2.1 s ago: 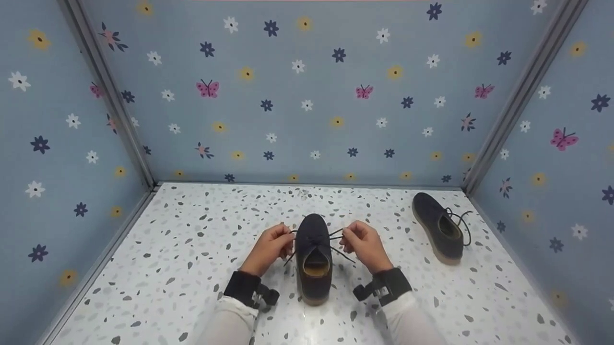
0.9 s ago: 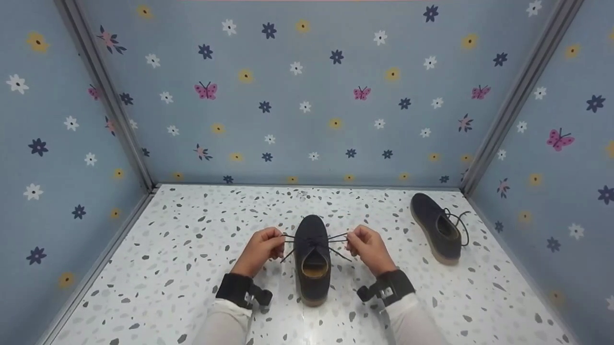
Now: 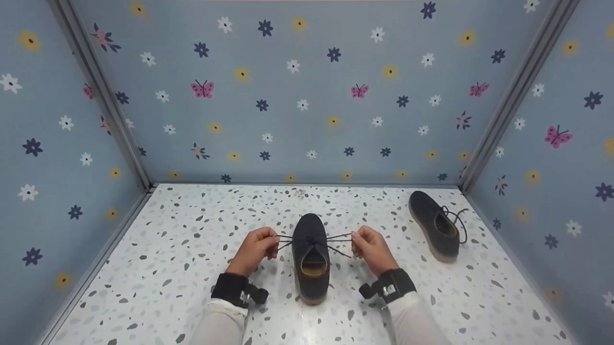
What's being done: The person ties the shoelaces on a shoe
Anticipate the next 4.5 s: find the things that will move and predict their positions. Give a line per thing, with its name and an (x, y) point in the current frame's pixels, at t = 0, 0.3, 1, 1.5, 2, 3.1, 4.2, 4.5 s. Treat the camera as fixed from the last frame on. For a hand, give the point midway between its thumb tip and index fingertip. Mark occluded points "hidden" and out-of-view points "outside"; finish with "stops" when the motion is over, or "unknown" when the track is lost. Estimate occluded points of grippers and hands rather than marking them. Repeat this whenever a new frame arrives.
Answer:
dark navy shoe with tan sole: (311, 258) (311, 258) (311, 258) (311, 258) (312, 258) (312, 257) (303, 240) (280, 228)
black shoelace: (313, 241) (312, 241) (313, 241) (314, 241) (317, 241) (316, 242) (307, 226) (284, 214)
left hand: (271, 236) (272, 236) (273, 233) (286, 242) (296, 255) (293, 255) (279, 235) (257, 223)
right hand: (347, 233) (345, 233) (341, 233) (341, 234) (341, 234) (380, 222) (427, 226) (427, 229)

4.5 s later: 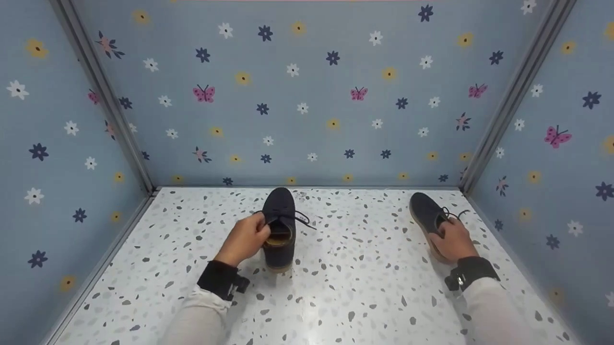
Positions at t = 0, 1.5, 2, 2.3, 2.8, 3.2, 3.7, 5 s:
dark navy shoe with tan sole: (279, 229) (219, 231) stops
dark navy shoe with tan sole: (433, 223) (413, 218) (389, 215) (374, 221) (351, 236) (340, 244) (332, 248) (334, 257)
black shoelace: (283, 215) (221, 216) stops
black shoelace: (456, 215) (428, 202) (406, 199) (390, 204) (370, 221) (376, 238) (368, 245) (355, 242)
left hand: (258, 225) (202, 225) (201, 227) (201, 223) (212, 216) (225, 215) (247, 219) (327, 236)
right hand: (427, 230) (419, 220) (398, 219) (384, 225) (358, 237) (342, 247) (322, 263) (350, 245)

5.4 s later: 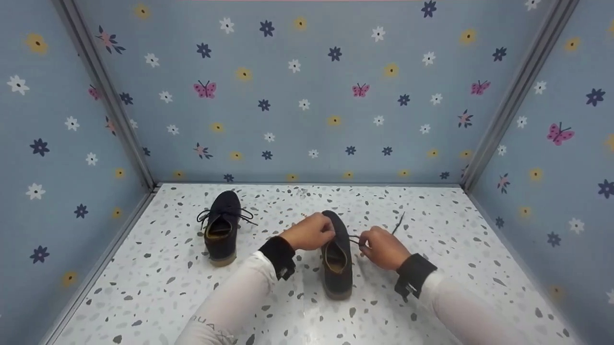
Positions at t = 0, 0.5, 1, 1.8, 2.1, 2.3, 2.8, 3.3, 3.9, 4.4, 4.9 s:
black shoelace: (354, 239) (354, 242) (343, 237) (334, 236) stops
left hand: (325, 232) (324, 227) (317, 209) (292, 204) (285, 209) (283, 212) (279, 220) (285, 226) (291, 228) stops
right hand: (354, 244) (356, 243) (356, 242) (364, 234) (364, 224) (365, 219) (370, 214) (370, 215) (382, 217) (371, 226) (373, 228)

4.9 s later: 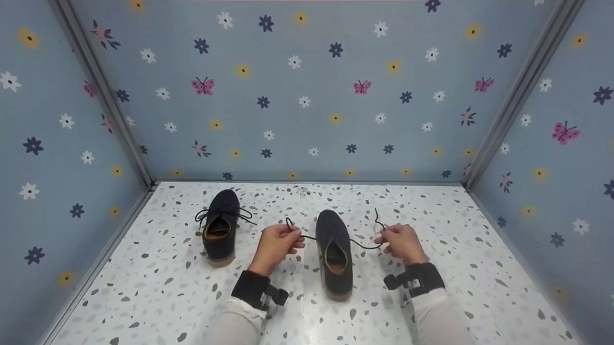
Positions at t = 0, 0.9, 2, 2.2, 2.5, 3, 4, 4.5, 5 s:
black shoelace: (335, 238) (339, 235) (354, 230) (354, 229) (354, 226) (349, 221) (342, 213) (343, 212) (344, 217)
left hand: (293, 227) (303, 208) (328, 216) (327, 215) (329, 215) (331, 217) (335, 224) stops
right hand: (374, 228) (376, 212) (372, 201) (370, 198) (367, 195) (357, 189) (337, 181) (335, 182) (346, 202)

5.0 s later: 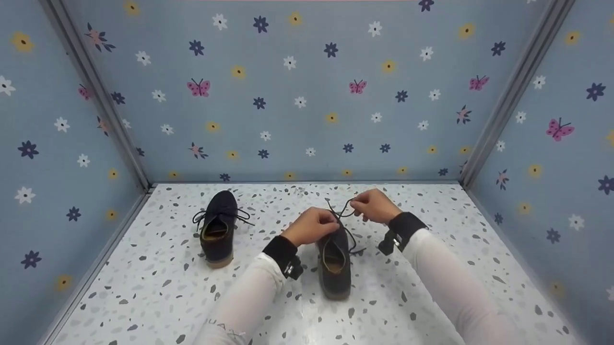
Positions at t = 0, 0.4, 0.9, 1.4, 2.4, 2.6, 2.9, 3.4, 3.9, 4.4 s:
black shoelace: (342, 217) (343, 224) (346, 224) (348, 227) (353, 223) (353, 221) (349, 221) (346, 221) (341, 223) (338, 223)
right hand: (343, 202) (346, 219) (347, 243) (361, 238) (368, 225) (364, 222) (358, 219) (351, 217) (339, 231) (331, 234)

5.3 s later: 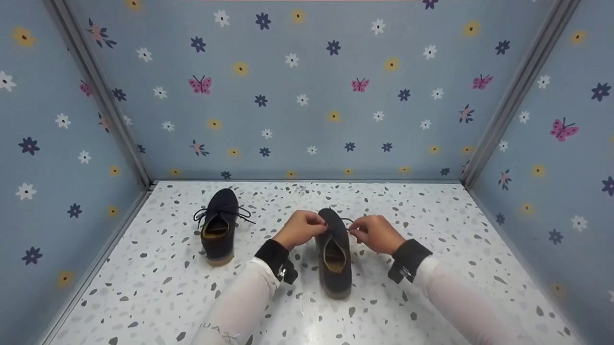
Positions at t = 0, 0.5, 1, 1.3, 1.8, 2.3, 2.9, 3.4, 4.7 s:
right hand: (343, 228) (332, 221) (328, 221) (325, 227) (325, 228) (326, 229) (324, 228) (323, 229) (330, 223)

